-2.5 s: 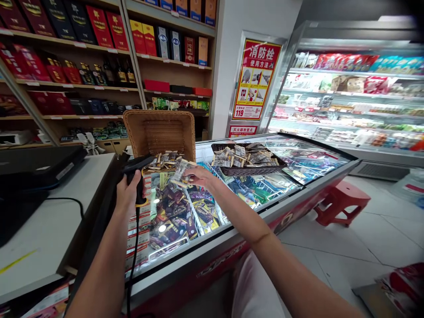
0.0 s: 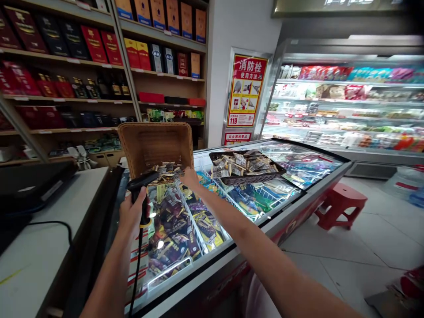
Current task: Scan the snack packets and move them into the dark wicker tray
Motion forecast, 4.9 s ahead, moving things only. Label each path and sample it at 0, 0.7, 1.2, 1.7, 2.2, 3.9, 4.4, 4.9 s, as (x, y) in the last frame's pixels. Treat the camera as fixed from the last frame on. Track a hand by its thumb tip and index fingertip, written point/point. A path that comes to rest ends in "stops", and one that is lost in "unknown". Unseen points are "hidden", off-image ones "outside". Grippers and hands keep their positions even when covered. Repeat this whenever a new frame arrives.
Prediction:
black handheld barcode scanner: (140, 184) (153, 183) (175, 189) (175, 187) (165, 184) (147, 182) (158, 185) (187, 192)
clear and gold snack packet: hidden (194, 175) (203, 173) (203, 173) (225, 160) hidden hidden hidden
clear and gold snack packet: hidden hidden hidden hidden hidden hidden (184, 173) (211, 177)
left hand: (148, 187)/(145, 198) (160, 191)/(155, 198) (177, 204)/(168, 210) (175, 201)/(167, 209) (168, 195)/(162, 205) (154, 188)/(150, 198) (165, 191)/(160, 200) (191, 207)/(180, 213)
right hand: (179, 176)/(183, 174) (192, 178)/(195, 169) (209, 166)/(209, 167) (208, 167)/(209, 168) (221, 164)/(224, 158) (163, 174)/(174, 165) (182, 180)/(187, 176) (214, 170)/(215, 173)

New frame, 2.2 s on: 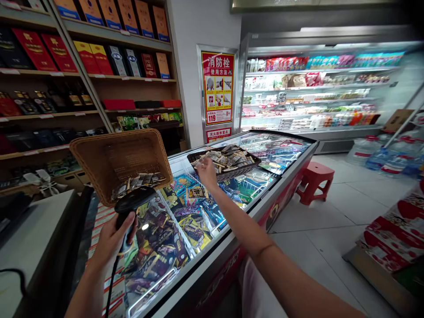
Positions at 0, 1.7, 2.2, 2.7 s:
black handheld barcode scanner: (133, 201) (110, 204) (125, 204) (160, 205)
clear and gold snack packet: hidden hidden (159, 183) (188, 182)
left hand: (136, 214)/(134, 224) (118, 210)/(118, 220) (133, 209)/(131, 219) (165, 220)/(155, 228)
right hand: (196, 167)/(199, 161) (138, 188)/(150, 176) (158, 191)/(164, 185) (189, 175)/(192, 177)

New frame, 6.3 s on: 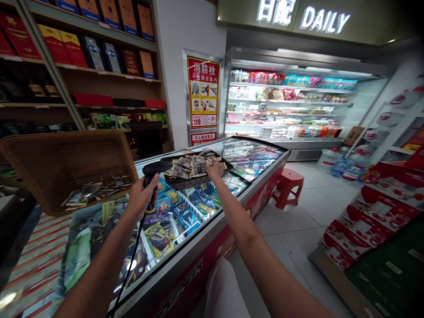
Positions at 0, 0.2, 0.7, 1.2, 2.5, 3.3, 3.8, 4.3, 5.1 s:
black handheld barcode scanner: (155, 170) (121, 182) outside (57, 219) (96, 176) (73, 199) (53, 212) (16, 219) (109, 214)
dark wicker tray: (195, 169) (195, 169) (195, 169) (195, 169) (195, 169) (198, 170) (201, 176) stops
clear and gold snack packet: hidden hidden hidden (113, 187) (174, 163) hidden hidden hidden hidden
left hand: (163, 174)/(157, 184) (130, 186)/(126, 197) outside (64, 231)/(58, 245) (105, 180)/(101, 192) (84, 202)/(82, 215) (63, 215)/(63, 228) (32, 223)/(28, 238) (112, 228)/(104, 242)
right hand: (208, 165)/(212, 163) (183, 163)/(184, 159) (80, 198)/(102, 191) (113, 190)/(120, 182) (180, 160)/(179, 157) (167, 179)/(164, 176) (159, 196)/(158, 186) (123, 189)/(122, 190) (166, 182)/(162, 178)

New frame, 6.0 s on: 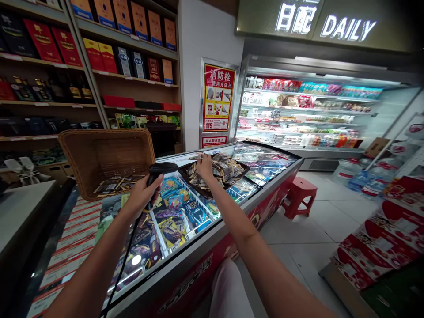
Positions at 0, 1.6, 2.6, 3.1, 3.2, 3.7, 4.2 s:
black handheld barcode scanner: (160, 170) (129, 197) (158, 185) (71, 196) (59, 204) (77, 207) (117, 194)
clear and gold snack packet: hidden (160, 177) (192, 168) hidden hidden hidden hidden
clear and gold snack packet: hidden hidden hidden hidden hidden (141, 174) (154, 176)
left hand: (166, 177)/(158, 187) (133, 207)/(123, 219) (163, 193)/(153, 203) (84, 195)/(80, 208) (72, 205)/(69, 218) (87, 209)/(84, 222) (122, 205)/(113, 219)
right hand: (200, 160)/(199, 157) (171, 169)/(169, 171) (201, 164)/(201, 165) (150, 180)/(150, 180) (139, 185)/(141, 186) (136, 180)/(143, 179) (162, 166)/(164, 170)

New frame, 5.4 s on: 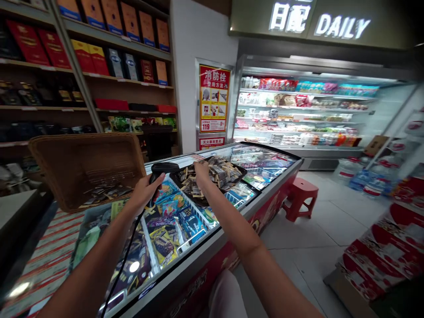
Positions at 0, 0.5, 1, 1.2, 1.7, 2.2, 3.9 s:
black handheld barcode scanner: (162, 170) (51, 219) (43, 225) (64, 217) (117, 209) (127, 200) (49, 225)
clear and gold snack packet: hidden hidden hidden (124, 186) (162, 182) (167, 180) hidden
left hand: (167, 175)/(160, 186) (62, 221)/(58, 235) (54, 229)/(50, 245) (69, 224)/(66, 240) (118, 224)/(103, 243) (131, 210)/(121, 226) (51, 237)/(51, 254)

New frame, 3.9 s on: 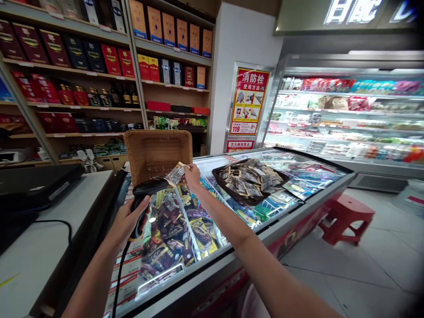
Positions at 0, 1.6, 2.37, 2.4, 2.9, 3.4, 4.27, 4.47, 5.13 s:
black handheld barcode scanner: (147, 189) (126, 192) (125, 197) (127, 196) (163, 188) (204, 198) (197, 188) (177, 184) (132, 203)
clear and gold snack packet: (176, 174) (235, 167) (235, 167) (235, 167) (235, 167) (235, 167) hidden hidden hidden
clear and gold snack packet: hidden hidden (168, 180) (169, 179) (209, 173) (228, 185) (245, 164) hidden hidden
left hand: (151, 198)/(145, 211) (137, 193)/(132, 205) (136, 200)/(132, 212) (137, 200)/(133, 212) (170, 197)/(163, 206) (207, 212)/(193, 222) (201, 201)/(188, 212) (183, 194)/(174, 205) (142, 205)/(139, 218)
right hand: (185, 167)/(185, 168) (171, 183)/(173, 178) (173, 179)/(170, 181) (173, 178)/(172, 180) (207, 177)/(208, 169) (235, 177)/(234, 171) (253, 166)/(254, 161) unknown

